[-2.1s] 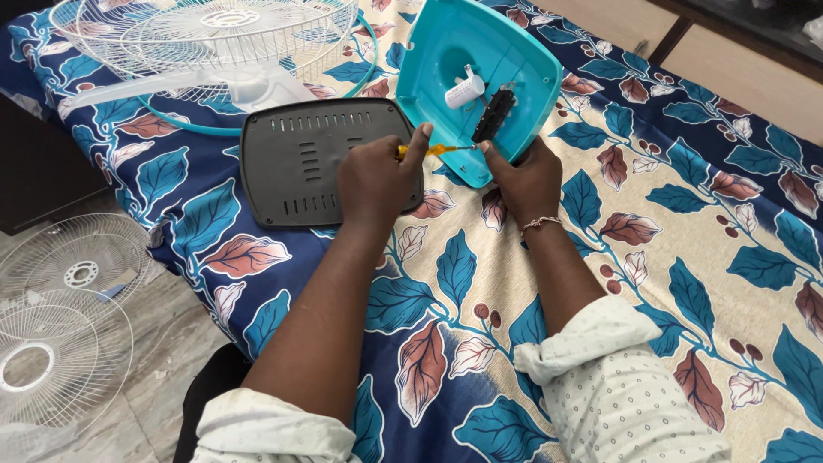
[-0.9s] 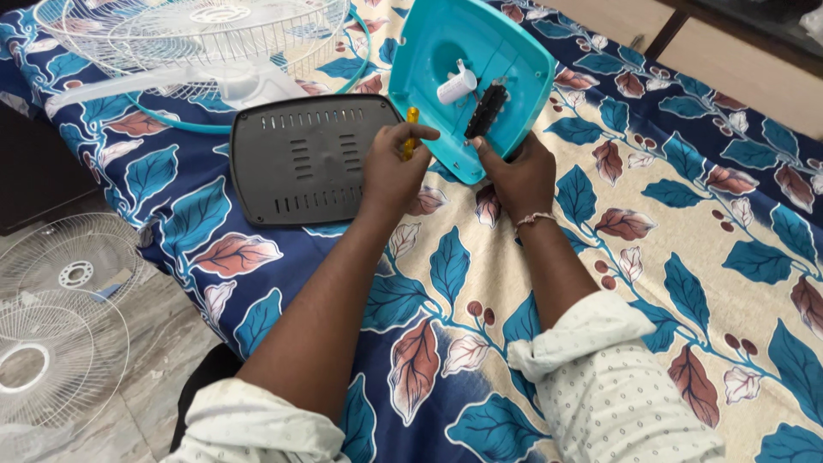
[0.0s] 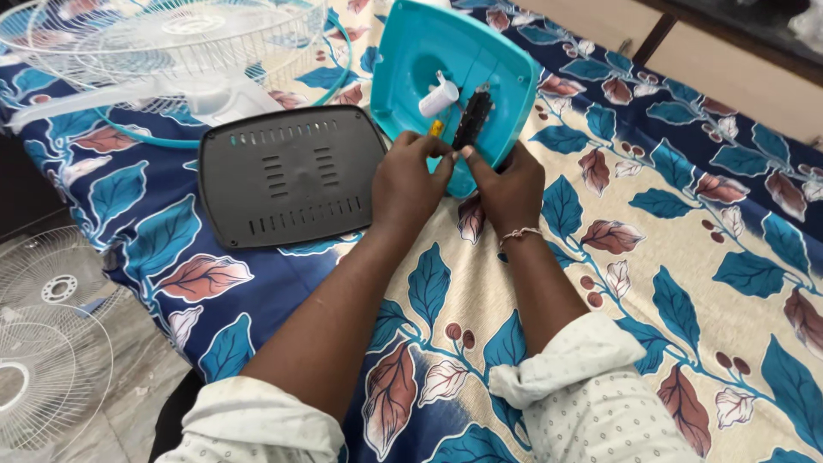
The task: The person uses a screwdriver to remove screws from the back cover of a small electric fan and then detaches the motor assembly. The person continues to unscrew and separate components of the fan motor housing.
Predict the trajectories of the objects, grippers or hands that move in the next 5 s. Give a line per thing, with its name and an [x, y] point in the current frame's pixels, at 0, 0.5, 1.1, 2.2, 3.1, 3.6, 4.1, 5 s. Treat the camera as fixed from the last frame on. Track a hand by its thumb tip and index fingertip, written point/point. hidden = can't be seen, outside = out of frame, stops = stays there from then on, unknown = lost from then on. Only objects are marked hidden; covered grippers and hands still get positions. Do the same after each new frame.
yellow screwdriver: [435, 132] [437, 142] [410, 129] [400, 104] [414, 119] [416, 119] [415, 119] [431, 105]
teal fan base: [454, 93] [456, 96] [464, 101] [458, 112] stops
black push-button switch block: [472, 120] [474, 123] [489, 124] [488, 143] stops
white cylindrical capacitor: [438, 99] [441, 102] [451, 107] [456, 115] stops
left hand: [454, 159]/[445, 154] [445, 174]/[444, 166] [420, 142]/[433, 124] [396, 110]/[382, 114] [417, 123]/[412, 111] [419, 124]/[415, 111] [418, 122]/[415, 110] [438, 107]/[411, 90]
right hand: [467, 152]/[484, 156] [467, 154]/[484, 157] [505, 148]/[504, 149] [520, 6]/outside [462, 98]/[479, 18] [489, 94]/[480, 18] [488, 91]/[482, 18] [484, 90]/[471, 18]

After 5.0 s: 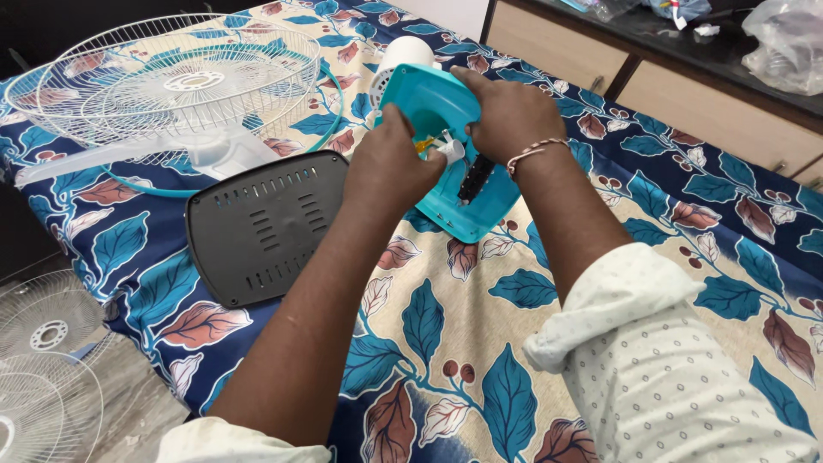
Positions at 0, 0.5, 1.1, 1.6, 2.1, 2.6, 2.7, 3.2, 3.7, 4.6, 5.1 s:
yellow screwdriver: [423, 145] [430, 136] [430, 144] [428, 138] [419, 143] [427, 140] [427, 140] [420, 139] [408, 137] [437, 121] [435, 128]
left hand: [430, 147]/[404, 133] [431, 137]/[409, 138] [433, 154]/[406, 137] [422, 139]/[404, 155] [418, 149]/[408, 135] [423, 128]/[402, 148] [426, 128]/[398, 137] [415, 137]/[390, 141] [428, 148]/[392, 148] [446, 128]/[426, 137] [446, 131]/[424, 130]

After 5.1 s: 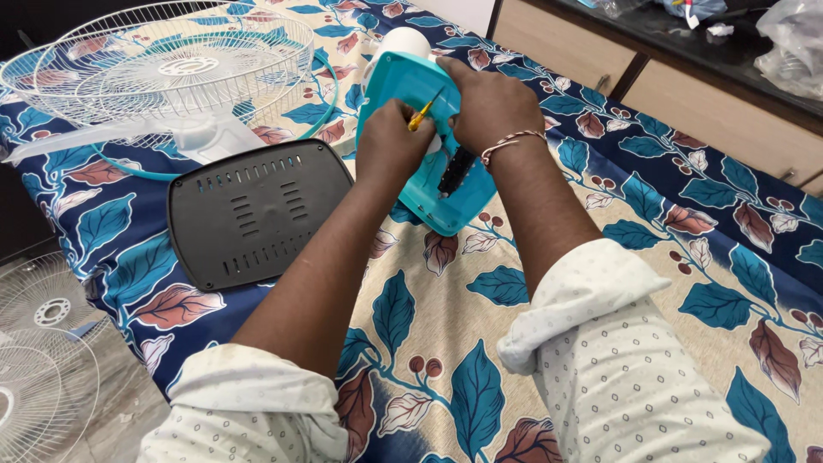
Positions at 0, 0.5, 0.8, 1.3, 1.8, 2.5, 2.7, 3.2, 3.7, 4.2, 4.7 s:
yellow screwdriver: [419, 117] [417, 109] [407, 112] [411, 113] [401, 114] [392, 154] [402, 186] [410, 189] [421, 187] [428, 191] [428, 188]
white cylindrical capacitor: [435, 143] [434, 138] [430, 142] [430, 143] [423, 143] [418, 167] stops
left hand: [430, 121]/[408, 119] [425, 115]/[406, 124] [420, 108]/[404, 128] [421, 114]/[410, 128] [416, 120]/[405, 127] [407, 168]/[398, 167] [415, 193]/[405, 181] [409, 202]/[410, 189] [427, 215]/[418, 192] [423, 211]/[427, 194] [414, 207]/[420, 197]

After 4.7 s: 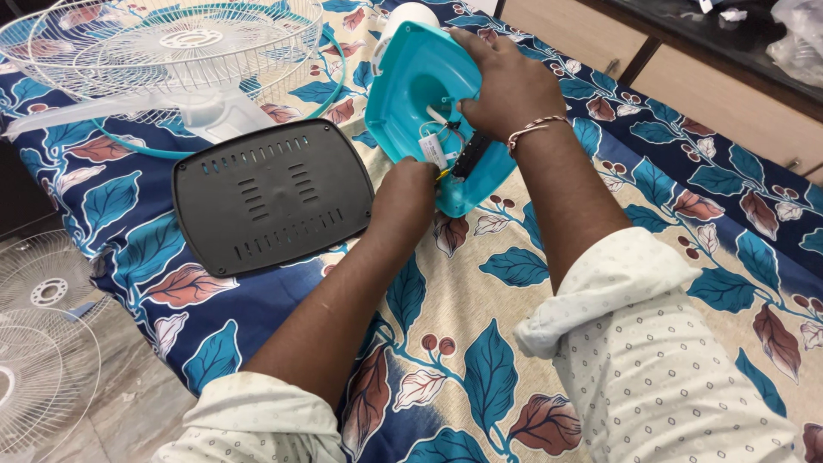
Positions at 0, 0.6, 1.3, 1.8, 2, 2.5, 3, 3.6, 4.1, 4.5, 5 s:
yellow screwdriver: [444, 172] [444, 173] [443, 178] [449, 179] [438, 180] [381, 155] [375, 151] [386, 154] [417, 154] [427, 172] [421, 165]
teal fan base: [440, 117] [441, 118] [442, 120] [442, 119] [442, 119] [445, 117] [448, 117] [477, 118] [520, 123] stops
black push-button switch block: [472, 153] [472, 153] [472, 153] [472, 153] [472, 153] [472, 153] [472, 153] [501, 174] [503, 183] [498, 182] [490, 181]
white cylindrical capacitor: [432, 150] [432, 150] [432, 150] [432, 150] [432, 150] [432, 150] [432, 150] [455, 154] [488, 149] [485, 149] [480, 145]
left hand: [428, 191]/[435, 181] [432, 207]/[429, 189] [438, 195]/[432, 191] [440, 207]/[436, 194] [436, 200]/[427, 195] [397, 171]/[383, 166] [390, 153]/[375, 155] [399, 146]/[388, 132] [435, 147]/[432, 145] [447, 176]/[436, 161] [439, 163]/[431, 156]
right hand: [468, 108]/[458, 28] [464, 113]/[461, 31] [463, 113]/[459, 31] [459, 112]/[459, 30] [460, 112]/[460, 29] [466, 111]/[467, 29] [467, 111]/[472, 30] [515, 121]/[541, 48] [555, 142]/[591, 109] [567, 150]/[604, 129] [482, 207]/[490, 163]

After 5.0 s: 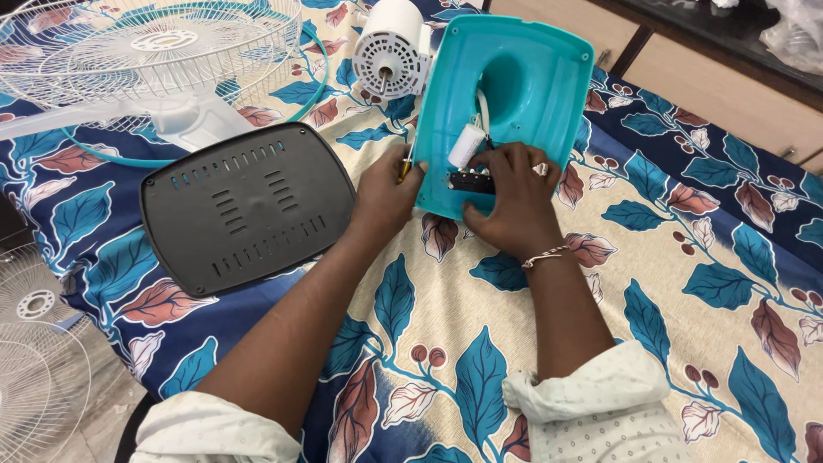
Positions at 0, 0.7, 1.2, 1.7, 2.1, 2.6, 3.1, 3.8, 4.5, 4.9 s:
yellow screwdriver: [406, 167] [417, 176] [407, 169] [397, 164] [400, 167] [400, 173] [397, 202] [427, 175] [423, 167] [445, 186]
teal fan base: [504, 118] [517, 104] [508, 116] [505, 127] [507, 128] [505, 130] [502, 128] [531, 148] [535, 152] [541, 150]
black push-button switch block: [476, 183] [482, 156] [472, 155] [463, 166] [465, 167] [463, 173] [458, 171] [497, 158] [491, 159] [504, 160]
white cylindrical capacitor: [465, 145] [487, 112] [486, 116] [486, 129] [484, 127] [483, 131] [475, 132] [527, 134] [523, 136] [541, 134]
left hand: [424, 165]/[417, 158] [452, 165]/[438, 156] [431, 161]/[432, 157] [418, 149]/[426, 156] [416, 153]/[424, 154] [428, 171]/[432, 157] [417, 172]/[422, 158] [468, 179]/[456, 139] [462, 169]/[452, 135] [473, 210]/[471, 172]
right hand: [469, 209]/[475, 164] [476, 168]/[486, 142] [454, 168]/[473, 141] [447, 175]/[467, 158] [453, 168]/[470, 156] [452, 180]/[467, 160] [450, 176]/[466, 161] [479, 164]/[509, 158] [470, 160]/[502, 160] [498, 153]/[518, 156]

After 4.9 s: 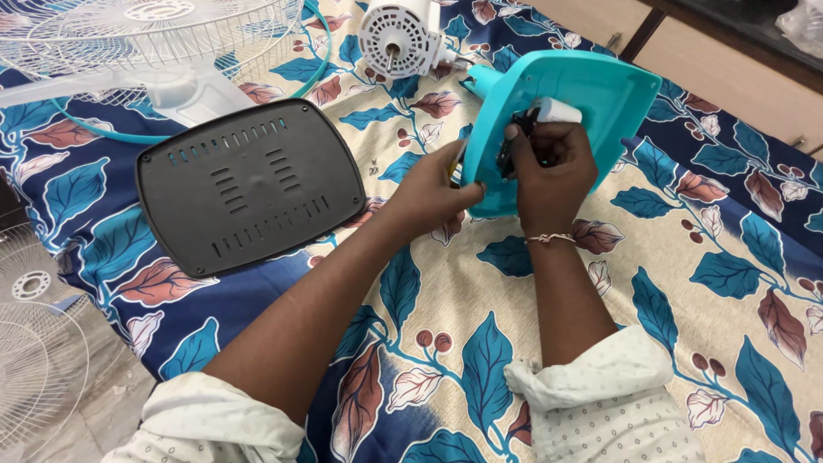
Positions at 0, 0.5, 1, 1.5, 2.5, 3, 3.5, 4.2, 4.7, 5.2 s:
yellow screwdriver: [455, 165] [428, 160] [427, 158] [410, 142] [393, 131] [400, 139] [442, 183] [477, 215] [451, 189] [377, 145]
teal fan base: [558, 129] [544, 133] [545, 131] [530, 132] [511, 130] [522, 133] [557, 150] [573, 157] [566, 157] [582, 153]
black push-button switch block: [517, 139] [489, 135] [501, 136] [478, 151] [545, 133] [554, 150] [527, 204] [559, 204] [566, 201] [572, 198]
white cylindrical capacitor: [558, 112] [535, 109] [543, 107] [515, 108] [504, 135] [514, 141] [557, 154] [584, 158] stops
left hand: [484, 190]/[482, 150] [449, 177]/[457, 159] [459, 166]/[462, 134] [442, 157]/[443, 116] [423, 130]/[426, 112] [445, 133]/[438, 129] [492, 191]/[486, 157] [498, 231]/[525, 185] [471, 187]/[496, 166] [402, 141]/[405, 127]
right hand: [513, 130]/[533, 135] [465, 141]/[502, 139] [480, 137]/[517, 137] [461, 160]/[494, 141] [567, 131]/[564, 116] [611, 127]/[601, 118] [593, 123]/[601, 117] [643, 116]/[612, 115] [629, 78]/[610, 94] [402, 135]/[412, 120]

